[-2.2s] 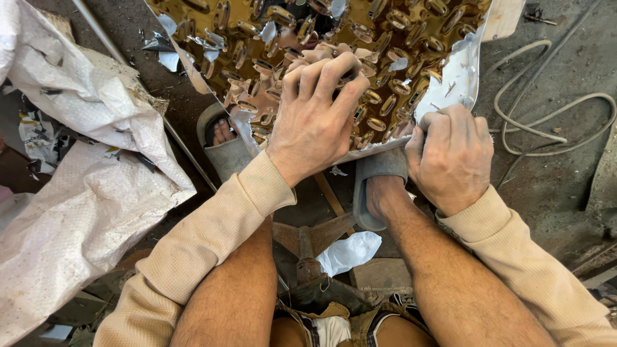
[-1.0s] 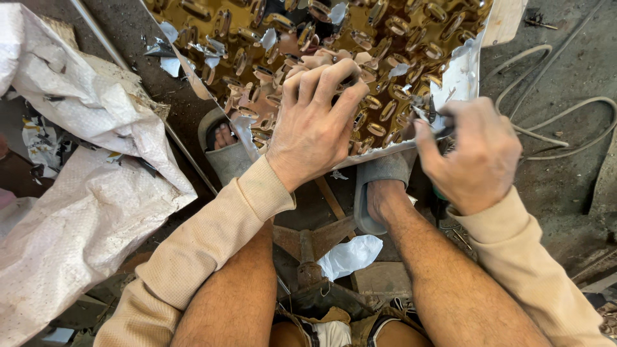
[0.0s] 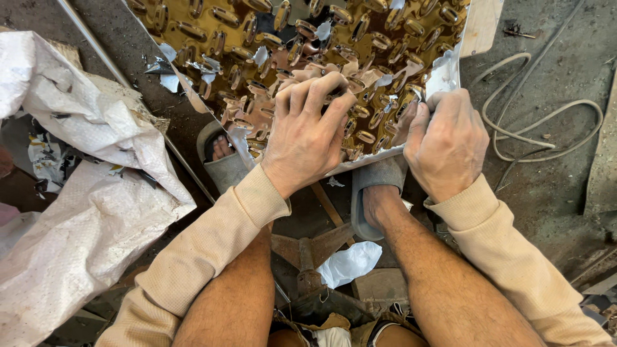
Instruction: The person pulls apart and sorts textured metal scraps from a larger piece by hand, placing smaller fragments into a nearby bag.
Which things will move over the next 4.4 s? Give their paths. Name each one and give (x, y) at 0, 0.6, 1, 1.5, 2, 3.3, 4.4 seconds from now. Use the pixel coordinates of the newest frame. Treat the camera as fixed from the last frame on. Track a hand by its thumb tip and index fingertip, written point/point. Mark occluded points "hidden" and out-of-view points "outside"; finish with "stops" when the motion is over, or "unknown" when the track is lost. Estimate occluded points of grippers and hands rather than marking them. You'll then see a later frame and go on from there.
right hand: (424, 106)/(432, 109) (432, 96)/(443, 110) (448, 123)/(458, 129) (434, 117)/(448, 138) (414, 105)/(444, 116) (433, 136)/(428, 123) (457, 159)/(459, 157)

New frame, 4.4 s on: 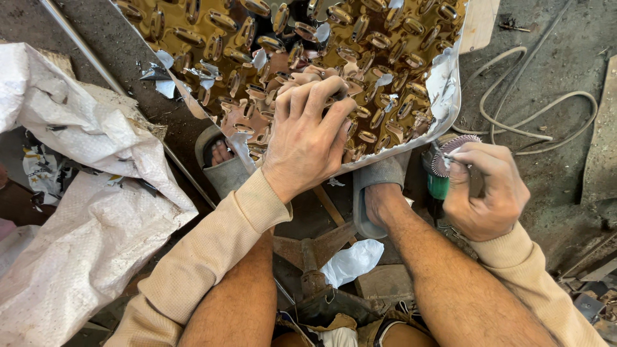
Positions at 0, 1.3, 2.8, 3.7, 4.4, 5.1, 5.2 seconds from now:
right hand: (461, 157)/(463, 155) (435, 122)/(439, 124) (449, 118)/(451, 118) (453, 119)/(431, 112) (461, 123)/(435, 116) (461, 131)/(430, 115) (465, 132)/(435, 118)

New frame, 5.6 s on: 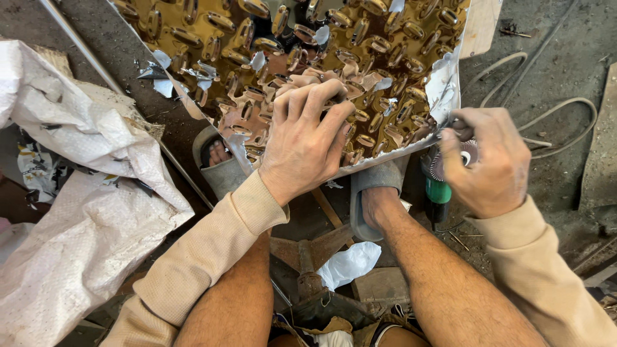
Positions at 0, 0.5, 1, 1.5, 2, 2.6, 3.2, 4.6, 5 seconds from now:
white protective film: (443, 89) (442, 86) (441, 86) (442, 87) (442, 82) (442, 80) (443, 82) (444, 74) (441, 68)
right hand: (451, 126)/(456, 114) (454, 119)/(456, 119) (440, 115)/(443, 115) (452, 118)/(457, 109) (493, 106)/(486, 109) (449, 103)/(454, 109) (454, 108)/(467, 98) (453, 97)/(456, 99) (438, 84)/(446, 88)

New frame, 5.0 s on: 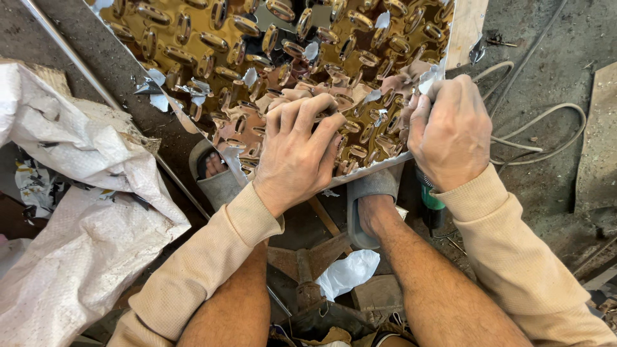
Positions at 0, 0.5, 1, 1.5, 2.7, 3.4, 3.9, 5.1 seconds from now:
right hand: (427, 95)/(435, 99) (427, 93)/(437, 97) (451, 98)/(453, 104) (446, 90)/(449, 113) (434, 99)/(440, 93) (463, 84)/(468, 92) (421, 86)/(429, 81) (425, 82)/(430, 81)

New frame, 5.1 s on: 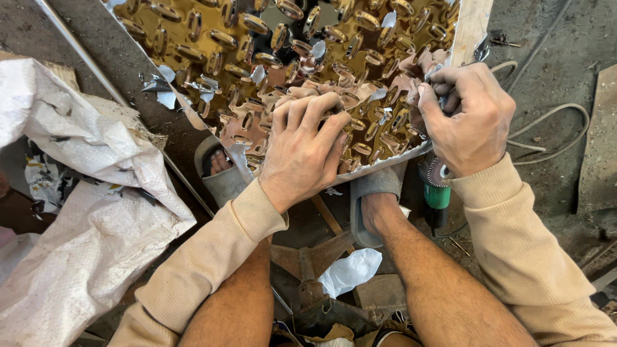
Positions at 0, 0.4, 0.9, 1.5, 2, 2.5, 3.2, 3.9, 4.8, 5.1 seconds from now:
left hand: (341, 137)/(344, 123) (339, 136)/(342, 122) (358, 142)/(357, 91) (369, 165)/(382, 141) (368, 163)/(380, 143) stops
right hand: (427, 82)/(433, 80) (448, 73)/(449, 72) (391, 168)/(396, 118) (443, 102)/(438, 93) (441, 107)/(434, 93) (444, 105)/(437, 93) (445, 112)/(438, 91) (416, 145)/(441, 90) (420, 150)/(440, 94) (416, 150)/(442, 94)

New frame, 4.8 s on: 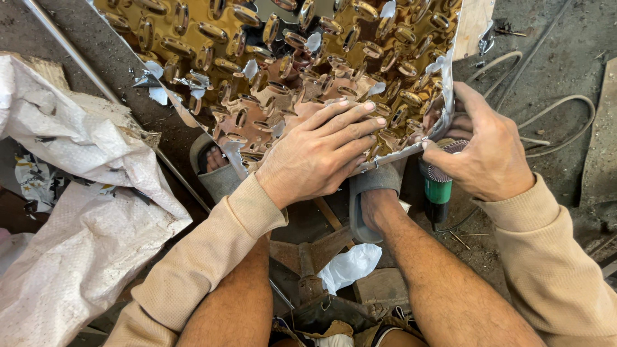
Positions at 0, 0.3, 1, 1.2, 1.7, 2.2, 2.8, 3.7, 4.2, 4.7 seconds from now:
right hand: (420, 145)/(442, 86) (415, 145)/(443, 87) (423, 140)/(447, 91) (429, 136)/(448, 90) (430, 134)/(449, 90) (428, 123)/(434, 93) (447, 127)/(437, 92) (443, 121)/(436, 106) (447, 110)/(446, 104) (449, 110)/(441, 104)

